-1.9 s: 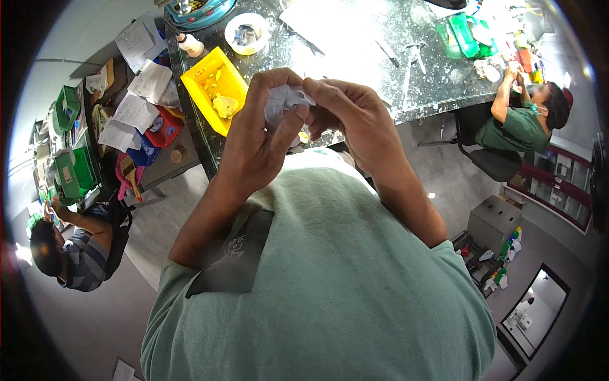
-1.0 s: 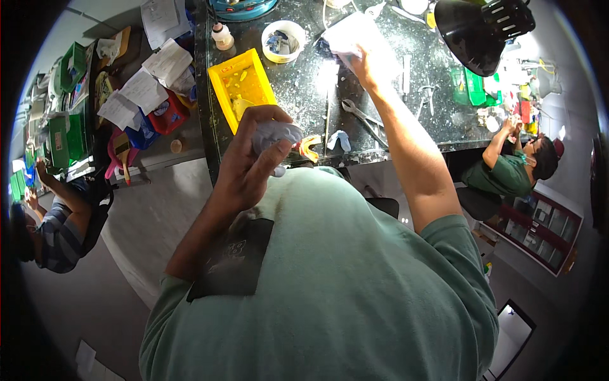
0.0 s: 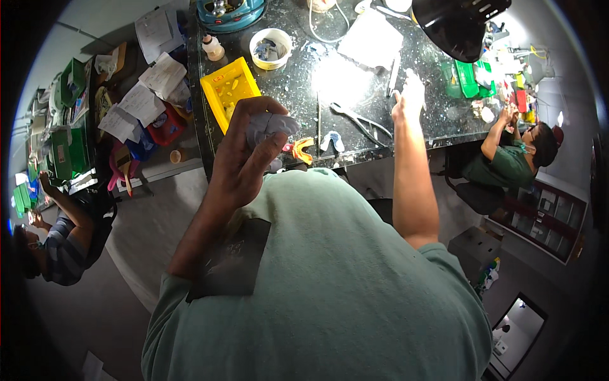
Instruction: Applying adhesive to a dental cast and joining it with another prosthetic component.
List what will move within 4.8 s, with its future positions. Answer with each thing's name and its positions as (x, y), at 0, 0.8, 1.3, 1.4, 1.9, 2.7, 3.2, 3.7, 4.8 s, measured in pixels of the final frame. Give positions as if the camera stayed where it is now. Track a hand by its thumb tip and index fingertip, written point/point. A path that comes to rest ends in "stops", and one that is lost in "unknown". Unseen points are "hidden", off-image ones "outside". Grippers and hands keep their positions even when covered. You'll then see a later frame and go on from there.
grey plaster dental cast: (271, 128) (313, 139) (321, 146) (320, 145) (321, 154) (325, 157) (329, 149) (326, 144) (188, 99)
left hand: (280, 135)/(279, 106) (316, 159)/(321, 115) (319, 172)/(335, 118) (317, 171)/(333, 118) (319, 176)/(321, 117) (324, 175)/(326, 122) (347, 165)/(344, 122) (341, 159)/(340, 108) (190, 94)/(187, 82)
right hand: (409, 72)/(406, 72) (336, 158)/(346, 130) (340, 164)/(350, 137) (342, 164)/(351, 139) (344, 177)/(360, 146) (348, 174)/(361, 149) (345, 164)/(358, 135) (343, 161)/(353, 136) (218, 53)/(226, 33)

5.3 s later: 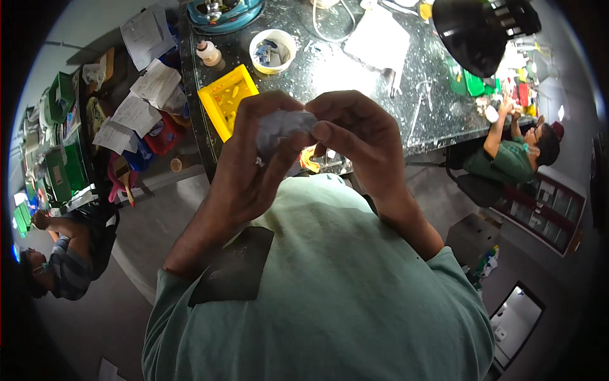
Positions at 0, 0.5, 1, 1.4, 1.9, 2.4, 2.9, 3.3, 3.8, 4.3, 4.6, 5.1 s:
grey plaster dental cast: (284, 128) (359, 207) (369, 237) (379, 248) (374, 222) (376, 218) (364, 193) (315, 136) (252, 77) (283, 93) (351, 165) (396, 235)
white glue bottle with nozzle: (368, 4) (368, 4) (368, 4) (368, 4) (368, 4) (368, 4) (368, 4) (368, 4) (379, 0) (400, 50) (468, 168) (488, 256)
left hand: (297, 137)/(287, 102) (362, 221)/(377, 182) (366, 242)/(394, 223) (376, 257)/(399, 228) (363, 231)/(393, 199) (383, 223)/(405, 196) (372, 199)/(387, 172) (331, 146)/(322, 109) (268, 88)/(252, 54) (309, 105)/(292, 64) (368, 178)/(368, 134) (403, 239)/(422, 217)
right hand: (320, 128)/(312, 108) (397, 216)/(381, 192) (403, 239)/(386, 223) (413, 251)/(400, 237) (415, 226)/(396, 206) (415, 220)/(392, 197) (401, 193)/(389, 176) (377, 46)/(370, 47) (366, 5)/(380, 6) (390, 54)/(384, 45) (400, 157)/(418, 152) (431, 235)/(449, 217)

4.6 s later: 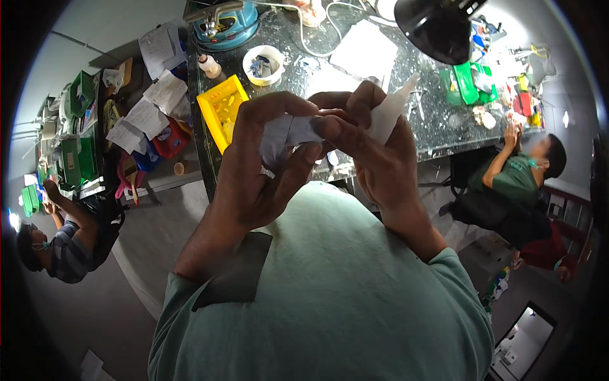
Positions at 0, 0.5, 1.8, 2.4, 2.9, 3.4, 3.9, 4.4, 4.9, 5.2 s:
grey plaster dental cast: (287, 132) (329, 196) (386, 163) (302, 187) (283, 236) (298, 247) (321, 227) (332, 172) (344, 163) (345, 169)
white glue bottle with nozzle: (389, 111) (435, 186) (460, 158) (429, 185) (410, 313) (420, 299) (437, 227) (437, 185) (428, 167) (429, 173)
left hand: (310, 148)/(298, 103) (347, 211)/(349, 171) (393, 180)/(404, 139) (322, 207)/(296, 138) (291, 262)/(287, 206) (317, 276)/(302, 222) (336, 226)/(360, 209) (347, 185)/(351, 146) (363, 183)/(356, 132) (361, 185)/(372, 144)
right hand: (331, 122)/(360, 124) (372, 199)/(401, 187) (408, 163)/(431, 162) (349, 195)/(386, 183) (308, 264)/(370, 262) (314, 262)/(379, 248) (350, 228)/(395, 214) (382, 177)/(397, 179) (396, 172)/(379, 156) (389, 177)/(377, 164)

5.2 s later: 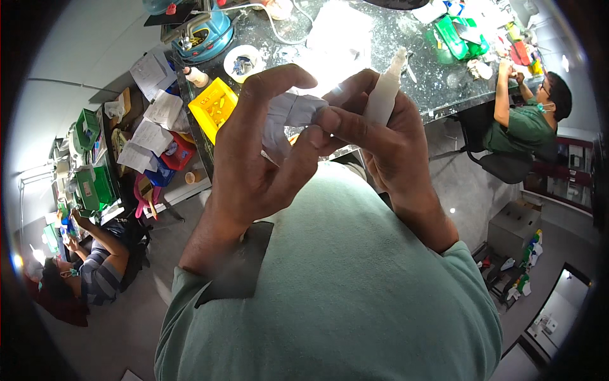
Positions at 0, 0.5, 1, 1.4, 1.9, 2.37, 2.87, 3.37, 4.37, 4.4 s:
grey plaster dental cast: (290, 111) (290, 112) (291, 140) (299, 155) (283, 157) (285, 155) (289, 157) (296, 147) (306, 137) (307, 132)
white glue bottle with nozzle: (384, 95) (377, 93) (413, 159) (419, 213) (410, 213) (414, 198) (408, 206) (405, 179) (401, 162) (408, 158)
left hand: (315, 126)/(305, 79) (316, 131)/(309, 81) (287, 135)/(280, 99) (307, 150)/(270, 121) (321, 176)/(158, 61) (329, 163)/(247, 36) (301, 155)/(297, 59) (316, 160)/(301, 115) (305, 148)/(302, 121) (304, 145)/(300, 119)
right hand: (336, 108)/(329, 104) (331, 111)/(323, 105) (325, 156)/(340, 109) (320, 174)/(337, 147) (318, 177)/(329, 148) (315, 177)/(327, 142) (312, 176)/(326, 146) (319, 163)/(330, 121) (323, 148)/(338, 101) (333, 140)/(346, 94)

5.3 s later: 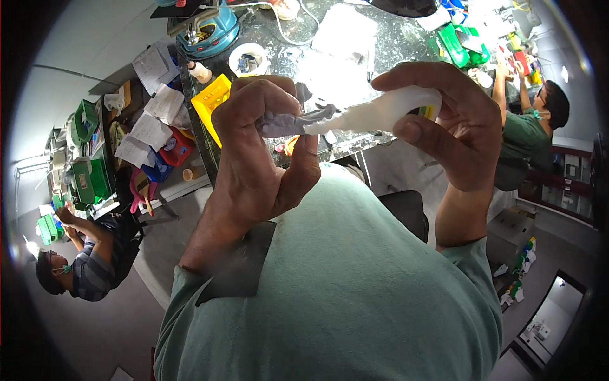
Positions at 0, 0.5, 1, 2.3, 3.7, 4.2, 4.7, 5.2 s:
grey plaster dental cast: (293, 121) (286, 121) (283, 121) (303, 134) (265, 109) (272, 93) (274, 100) (256, 130)
white glue bottle with nozzle: (388, 110) (376, 103) (379, 99) (370, 94) stops
left hand: (308, 137)/(290, 101) (312, 134)/(293, 96) (308, 136)/(288, 95) (317, 151)/(290, 112) (272, 142)/(240, 39) (221, 115)/(268, 49) (240, 86)/(282, 65) (237, 118)/(263, 106)
right hand: (402, 137)/(394, 74) (385, 123)/(370, 78) (389, 118)/(372, 74) (371, 98)/(397, 75) (308, 126)/(311, 85) (303, 125)/(309, 97) (294, 134)/(305, 98) (328, 135)/(332, 127)

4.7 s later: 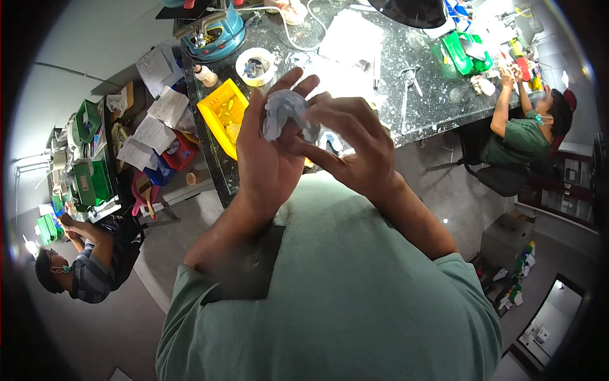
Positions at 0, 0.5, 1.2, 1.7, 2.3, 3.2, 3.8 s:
grey plaster dental cast: (286, 109) (264, 136) (318, 124) (300, 93) (306, 95) (322, 114) (319, 101)
light blue dental arch cast: (330, 141) (326, 140) (334, 94) (308, 70) (314, 74) (325, 93) (325, 81)
left hand: (251, 93)/(293, 73) (245, 124)/(270, 113) (299, 108)/(332, 111) (282, 81)/(310, 76) (285, 80)/(317, 77) (307, 93)/(326, 99) (303, 81)/(319, 79)
right hand: (306, 144)/(319, 109) (334, 141)/(337, 133) (343, 93)/(338, 86) (315, 60)/(307, 64) (320, 62)/(312, 69) (353, 98)/(338, 88) (356, 96)/(349, 83)

